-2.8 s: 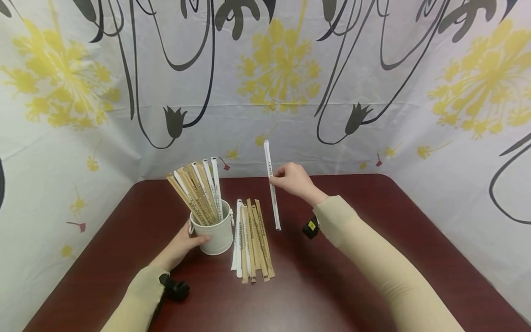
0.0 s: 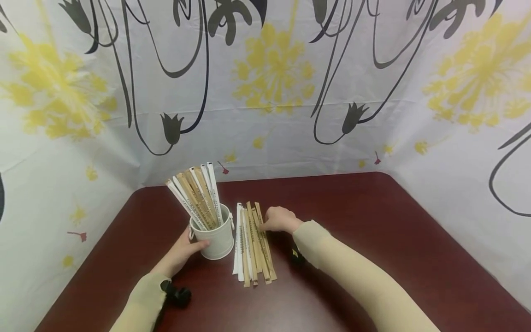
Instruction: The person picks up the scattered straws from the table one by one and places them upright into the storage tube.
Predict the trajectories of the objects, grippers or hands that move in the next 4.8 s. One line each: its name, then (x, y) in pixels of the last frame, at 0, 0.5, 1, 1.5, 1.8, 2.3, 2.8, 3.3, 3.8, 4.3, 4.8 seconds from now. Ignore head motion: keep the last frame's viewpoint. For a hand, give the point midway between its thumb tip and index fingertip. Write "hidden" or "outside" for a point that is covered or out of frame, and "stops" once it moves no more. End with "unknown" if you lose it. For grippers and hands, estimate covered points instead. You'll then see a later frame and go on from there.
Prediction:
brown paper-wrapped straw: (265, 241) (267, 235) (271, 233) (279, 219) (278, 208) (269, 189) (235, 157) (209, 181) (220, 189) (213, 192) (213, 192)
right hand: (270, 229) (271, 227) (272, 226) (283, 213) (284, 202) (272, 189) (240, 163) (218, 192) (227, 203) (257, 210) (267, 230)

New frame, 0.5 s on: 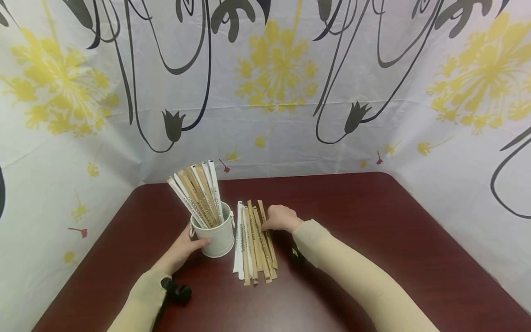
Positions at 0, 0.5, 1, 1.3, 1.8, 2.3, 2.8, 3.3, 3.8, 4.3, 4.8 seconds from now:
brown paper-wrapped straw: (268, 234) (272, 233) (280, 218) (280, 207) (270, 188) (237, 155) (211, 179) (221, 187) (215, 190) stops
right hand: (272, 226) (273, 225) (284, 212) (285, 201) (274, 188) (242, 161) (219, 190) (229, 202) (258, 209) (268, 229) (271, 228)

